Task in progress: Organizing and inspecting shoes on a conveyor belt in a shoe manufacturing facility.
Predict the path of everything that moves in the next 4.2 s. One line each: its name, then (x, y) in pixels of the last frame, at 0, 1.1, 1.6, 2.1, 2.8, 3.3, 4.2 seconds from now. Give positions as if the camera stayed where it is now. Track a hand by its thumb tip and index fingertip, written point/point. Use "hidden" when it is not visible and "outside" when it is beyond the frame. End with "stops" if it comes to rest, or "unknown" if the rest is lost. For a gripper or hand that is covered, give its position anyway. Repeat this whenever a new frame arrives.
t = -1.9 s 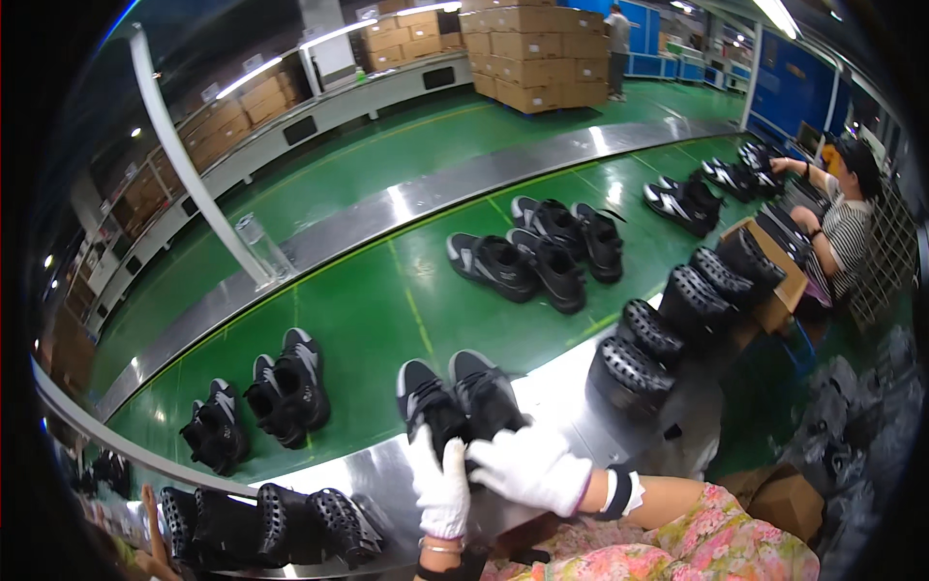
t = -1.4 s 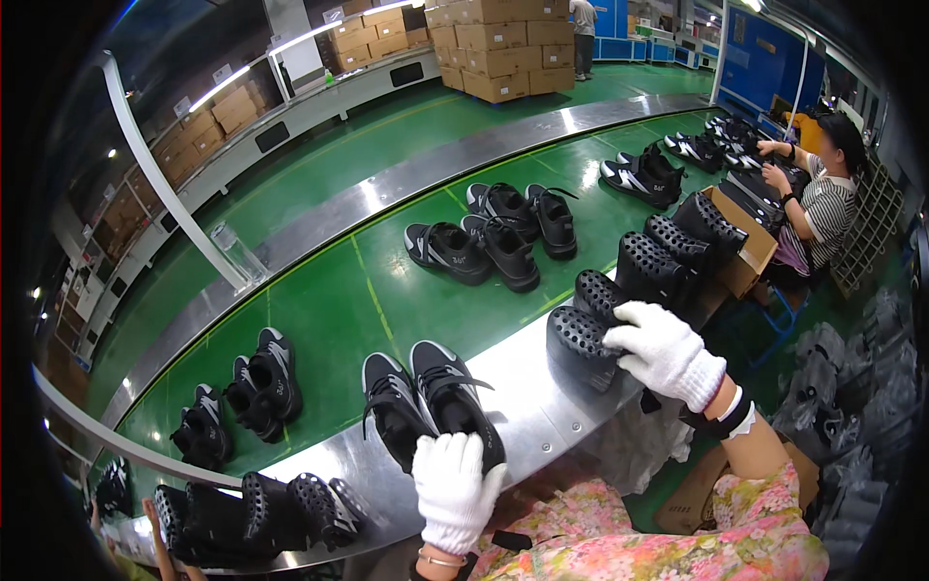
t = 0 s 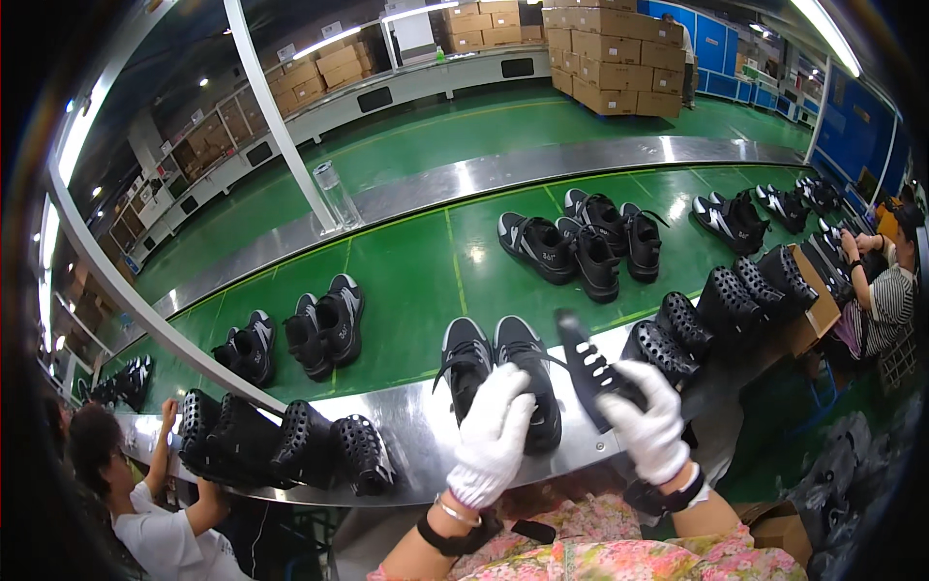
black and gray sneaker: (527, 381) (534, 389) (543, 392) (535, 421) (539, 422) (535, 422) (558, 391)
left hand: (526, 408)/(518, 378) (544, 380)/(543, 373) (553, 426)/(503, 379) (535, 439)/(510, 409) (525, 445)/(530, 421) (515, 445)/(517, 425) (363, 479)/(341, 468)
right hand: (597, 408)/(602, 378) (545, 402)/(548, 396) (567, 420)/(560, 376) (548, 434)/(551, 418) (582, 413)/(575, 404) (567, 444)/(564, 441) (409, 495)/(395, 444)

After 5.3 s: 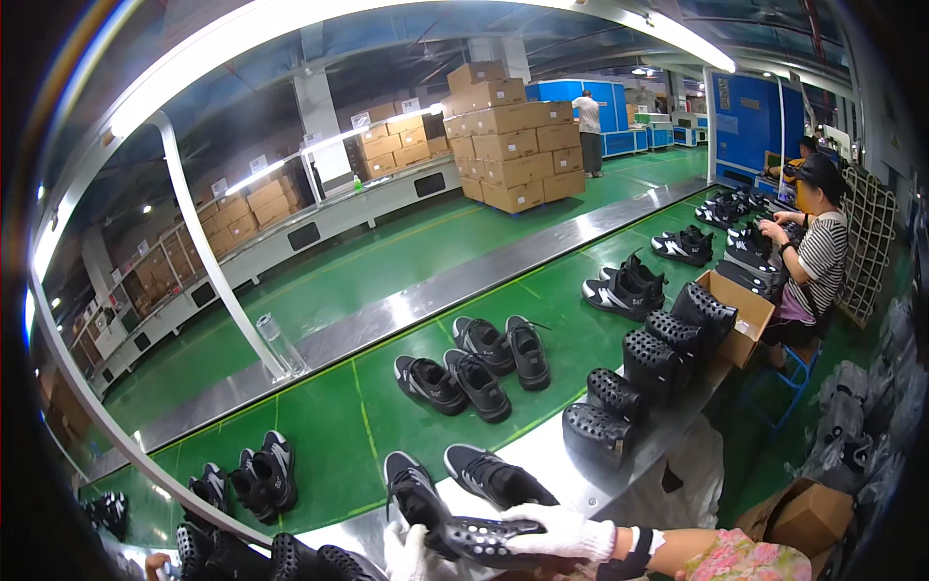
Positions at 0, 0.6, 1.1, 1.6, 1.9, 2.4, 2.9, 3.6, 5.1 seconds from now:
black and gray sneaker: (415, 495) (438, 502) (438, 520) (443, 513) (451, 531) (462, 529) (454, 536) (448, 537) (329, 471)
black and gray sneaker: (498, 481) (498, 481) (498, 481) (498, 481) (498, 481) (498, 481) (498, 481) (498, 481) (350, 440)
black perforated shoe insert: (491, 539) (513, 534) (504, 544) (489, 554) hidden hidden hidden hidden hidden
left hand: (423, 531)/(406, 521) (451, 519)/(443, 507) (448, 526)/(444, 518) (466, 520)/(457, 516) (450, 524)/(445, 516) (474, 533)/(459, 517) (455, 560)/(423, 545) (461, 574)/(433, 558) (444, 567)/(428, 557)
right hand: (507, 542)/(503, 517) (530, 524)/(523, 508) (523, 530)/(523, 518) (470, 537)/(481, 517) (460, 551)/(464, 512) (478, 530)/(470, 505) (479, 514)/(466, 509) (477, 525)/(463, 515) (354, 479)/(351, 462)

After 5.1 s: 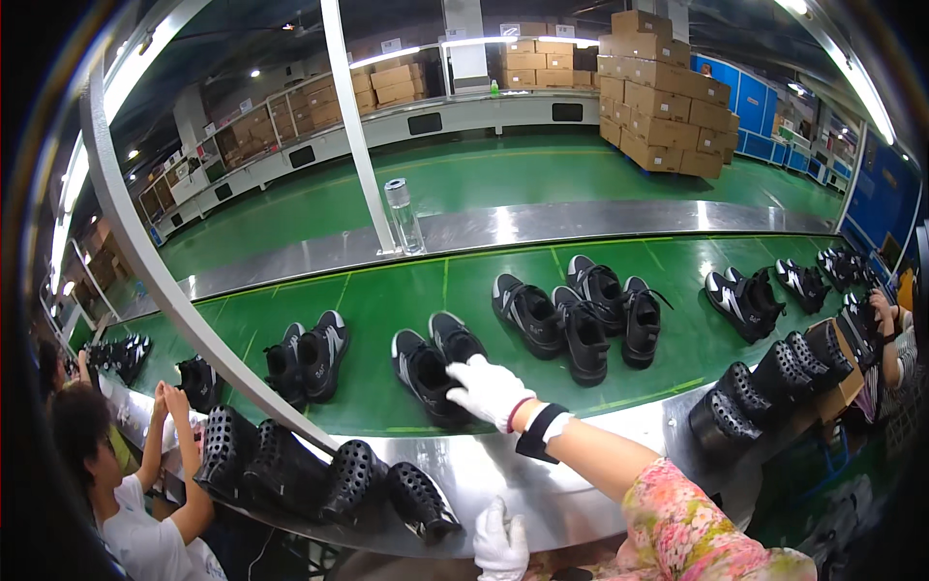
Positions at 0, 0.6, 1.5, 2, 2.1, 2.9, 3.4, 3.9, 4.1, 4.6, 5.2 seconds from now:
black and gray sneaker: (527, 314) (518, 321) (585, 460) (561, 443) (568, 438) (561, 441) stops
black and gray sneaker: (581, 334) (552, 306) (664, 455) (653, 446) (661, 445) (692, 448) (667, 458) (650, 451) (656, 466) (667, 463) (635, 466)
black perforated shoe insert: (729, 415) (729, 415) (729, 415) (721, 408) (730, 400) (593, 479) (703, 451) (696, 478) (673, 477) hidden hidden
left hand: (514, 519)/(502, 504) (520, 526)/(509, 512) (537, 497)/(528, 483) (616, 508)/(619, 477) (625, 509)/(625, 476) (550, 445)/(557, 432) (643, 467)/(644, 441) (621, 441)/(611, 431) (635, 443)/(625, 436) (652, 445)/(646, 436) (617, 480)/(620, 454)
right hand: (456, 396)/(457, 375) (552, 337)/(547, 305) (737, 453)/(737, 440) (734, 440)/(725, 429) (750, 432)/(744, 422) (631, 539)/(653, 466) (711, 466)/(715, 444) (700, 486)/(704, 459) (672, 481)/(679, 451) (644, 477)/(642, 437) (634, 492)/(628, 457)

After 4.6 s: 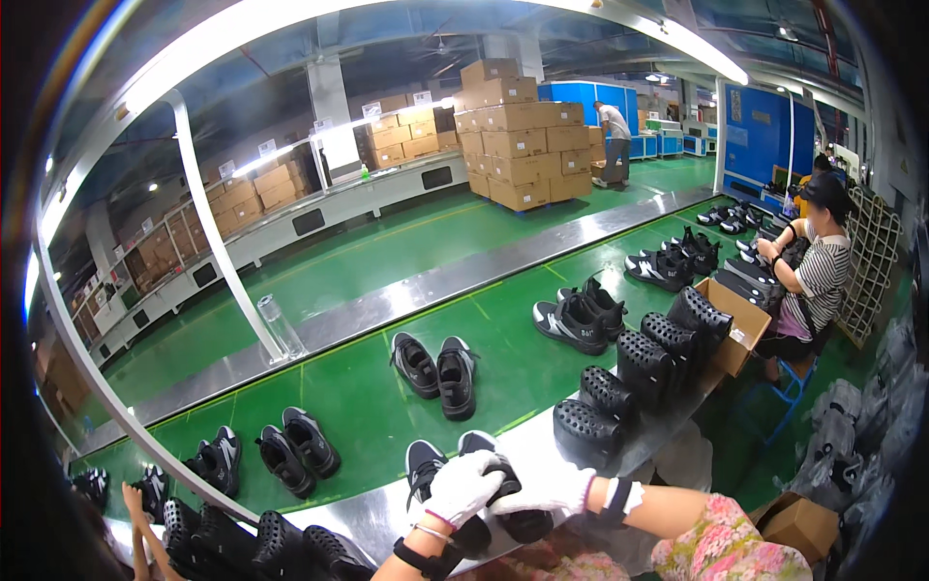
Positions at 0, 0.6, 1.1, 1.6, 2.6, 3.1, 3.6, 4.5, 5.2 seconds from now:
black and gray sneaker: (431, 487) (431, 487) (431, 487) (431, 487) (431, 487) (431, 487) (431, 487) (434, 510) (415, 507)
black and gray sneaker: (504, 487) (485, 496) (494, 500) (493, 493) (494, 472) stops
black perforated shoe insert: (338, 550) (338, 550) (338, 550) (338, 550) (321, 546) (336, 554) (334, 552) (490, 533) hidden
left hand: (502, 473)/(501, 466) (486, 511)/(478, 488) (475, 522)/(483, 506) (483, 515)/(493, 500) (367, 564)/(330, 549) outside/(321, 568) (315, 563)/(310, 547) (445, 517)/(435, 501) (431, 504)/(419, 491)
right hand: (497, 503)/(488, 468) (505, 518)/(496, 488) (514, 484)/(509, 484) (507, 525)/(509, 485) (419, 540)/(395, 528) (354, 568)/(339, 556) outside/(347, 535) (495, 530)/(500, 497) (432, 533)/(441, 492)

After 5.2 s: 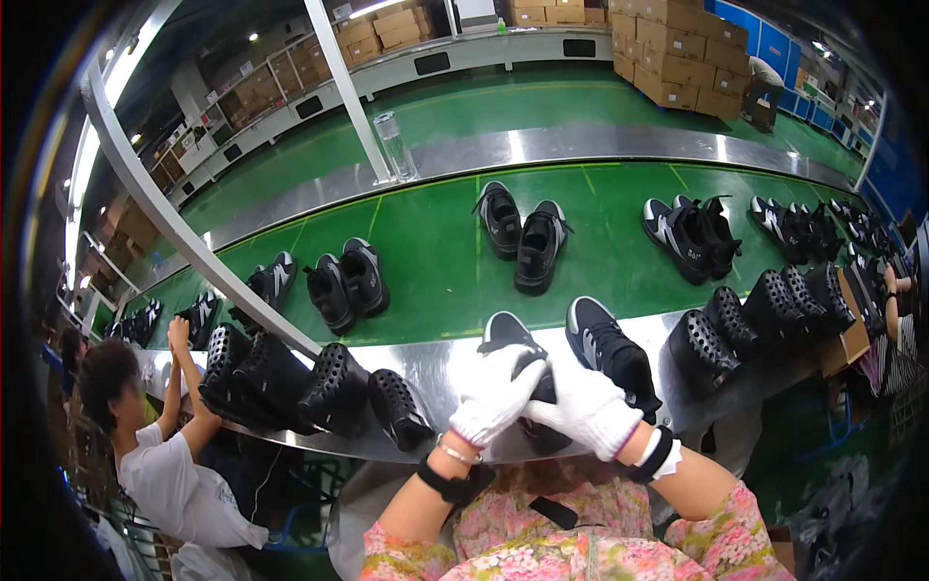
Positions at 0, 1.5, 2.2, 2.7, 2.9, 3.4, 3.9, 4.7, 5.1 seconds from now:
black and gray sneaker: (521, 370) (520, 404) (530, 405) (569, 366) (577, 332) (555, 244) stops
black and gray sneaker: (613, 356) (613, 356) (613, 356) (619, 352) (628, 313) (591, 239) stops
black and gray sneaker: (499, 219) (499, 219) (499, 219) (499, 219) (499, 219) (499, 219) (459, 214) (529, 366) (576, 357)
black and gray sneaker: (540, 247) (540, 247) (540, 247) (540, 247) (540, 247) (540, 247) (506, 211) (579, 360) (611, 371)
left hand: (537, 371)/(526, 351) (535, 436)/(524, 404) (521, 463)/(520, 442) (583, 394)/(554, 357) (566, 405)/(551, 379) (516, 428)/(507, 411) (526, 436)/(515, 417) (518, 405)/(504, 384) (606, 449)/(613, 417)
right hand: (528, 406)/(552, 361) (550, 393)/(541, 379) (559, 393)/(553, 382) (592, 460)/(602, 416) (584, 388)/(604, 371) (521, 276)/(530, 253) (464, 248)/(469, 222) (569, 441)/(567, 415) (728, 379)/(724, 362)

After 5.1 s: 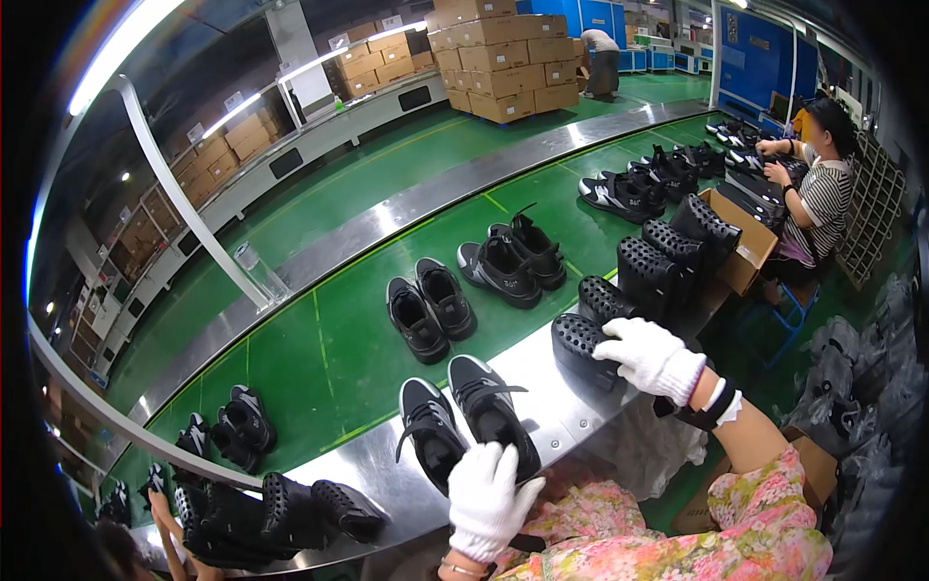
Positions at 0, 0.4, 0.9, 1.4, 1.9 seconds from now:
black and gray sneaker: (492, 414) (499, 408) (482, 407) (485, 407) (479, 399)
black perforated shoe insert: (584, 337) (590, 326) (448, 485) (548, 396) (532, 435)
left hand: (525, 481)/(511, 453) (525, 473)/(506, 438) (418, 464)/(393, 429) (501, 423)/(495, 401) (459, 416)/(451, 400)
right hand: (619, 363)/(605, 352) (622, 353)/(610, 345) (507, 517)/(475, 486) (567, 422)/(576, 384) (560, 447)/(561, 406)

